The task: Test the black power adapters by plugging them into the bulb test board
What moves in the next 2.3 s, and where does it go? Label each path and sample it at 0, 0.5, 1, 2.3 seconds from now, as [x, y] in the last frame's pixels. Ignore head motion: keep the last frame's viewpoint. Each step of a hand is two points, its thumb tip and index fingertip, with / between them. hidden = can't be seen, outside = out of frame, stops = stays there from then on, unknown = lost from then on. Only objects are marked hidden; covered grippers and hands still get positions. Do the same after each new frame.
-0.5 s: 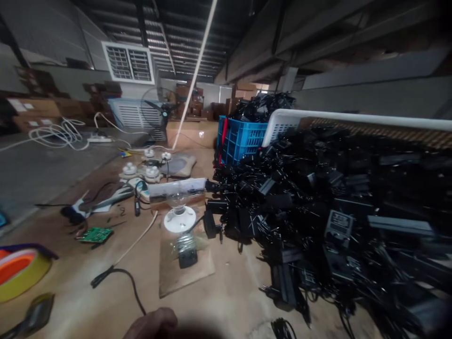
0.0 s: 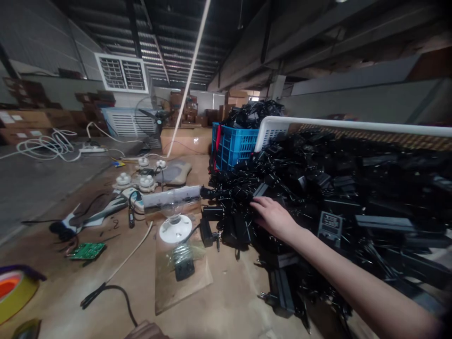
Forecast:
black power adapter: [258, 213] [240, 274] [228, 279] [190, 286]
right hand: [263, 217]/[254, 208] [229, 279]/[230, 283] outside [192, 267]/[186, 275]

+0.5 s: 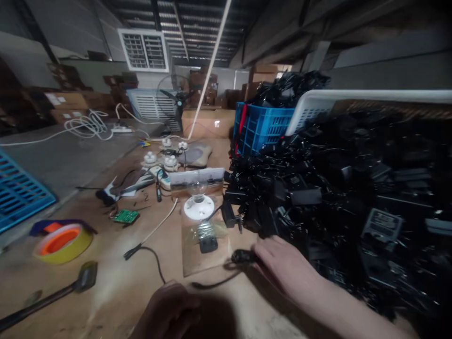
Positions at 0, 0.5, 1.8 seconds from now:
black power adapter: [265, 256] [250, 259] [214, 259]
left hand: [194, 311]/[195, 310] [184, 300]/[186, 301] [190, 317]/[195, 321]
right hand: [253, 259]/[253, 263] [207, 320]/[204, 327] [218, 243]/[210, 249]

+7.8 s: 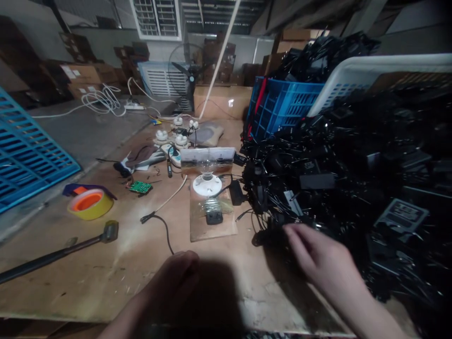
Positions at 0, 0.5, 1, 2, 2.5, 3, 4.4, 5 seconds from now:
black power adapter: hidden [260, 195] [257, 196] [261, 197] [257, 196] [257, 196] [249, 245] [248, 242]
black power adapter with label: hidden hidden [278, 216] [278, 216] [276, 219] [270, 212] [275, 246] [275, 246]
black test lead cable: [165, 225] [168, 224] [165, 226] [174, 232] [167, 224] [149, 221] [108, 252] [112, 255]
left hand: [194, 271]/[197, 270] [199, 272]/[198, 276] [189, 269]/[193, 269] [185, 299]/[191, 298] [176, 247]/[178, 259] [150, 250]/[146, 261] [184, 267]/[192, 258] unknown
right hand: [291, 231]/[285, 229] [292, 169]/[295, 172] [229, 268]/[215, 258] [231, 323]/[215, 311] [260, 294]/[249, 278] [281, 218]/[274, 197] [244, 280]/[239, 281] unknown

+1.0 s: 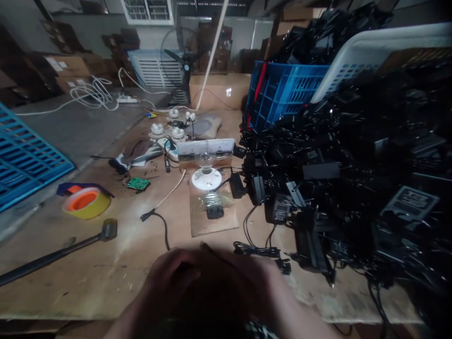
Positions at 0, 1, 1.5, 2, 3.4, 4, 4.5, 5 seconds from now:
black power adapter: [258, 189] [263, 191] [259, 190] [259, 190] [251, 239] [250, 237] [249, 235] [247, 232]
black power adapter with label: [281, 209] [281, 209] [279, 212] [273, 206] [278, 239] stops
black test lead cable: [165, 224] [174, 230] [166, 222] [147, 221] [106, 254] [111, 257] [115, 260] [114, 260]
left hand: [192, 267]/[195, 266] [188, 296]/[195, 295] [176, 246]/[179, 257] [149, 250]/[146, 261] [186, 264]/[194, 255] unknown
right hand: [231, 265]/[217, 256] [236, 321]/[219, 310] [264, 288]/[252, 272] [285, 212]/[276, 190] [247, 275]/[242, 276] unknown

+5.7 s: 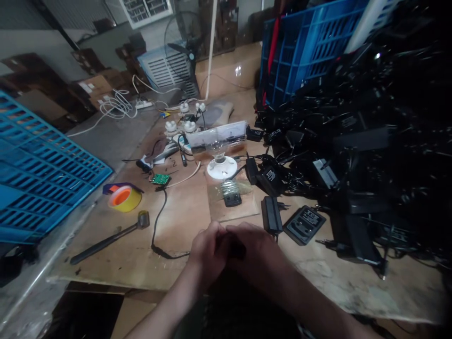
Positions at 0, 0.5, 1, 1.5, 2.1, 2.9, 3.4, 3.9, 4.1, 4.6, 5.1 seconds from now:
left hand: [229, 235]/[228, 240] [224, 233]/[228, 252] [227, 235]/[227, 249] [225, 228]/[221, 239] [232, 260]/[228, 258] unknown
right hand: [230, 255]/[221, 236] [244, 234]/[230, 234] [238, 254]/[226, 241] [240, 259]/[231, 221] [251, 249]/[242, 244] [225, 262]/[219, 239] [250, 245]/[240, 243] [252, 271]/[246, 278] [251, 269]/[244, 276] [242, 265]/[237, 265] [240, 260]/[232, 260]

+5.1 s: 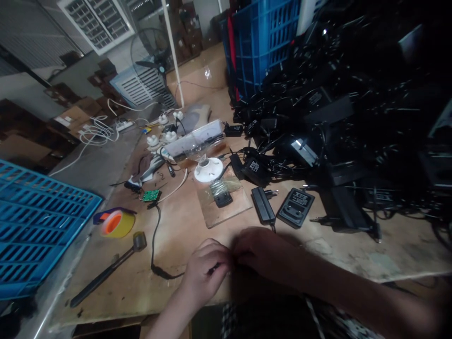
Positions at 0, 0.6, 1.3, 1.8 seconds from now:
black power adapter: [263, 206] [259, 209] [249, 216] [258, 205]
black test lead cable: [153, 259] [146, 264] [138, 274] [135, 268]
left hand: [229, 258]/[235, 265] [212, 262]/[212, 274] unknown
right hand: [241, 258]/[233, 260] [243, 264]/[243, 263] [278, 216]/[267, 201] [246, 212]/[254, 192]

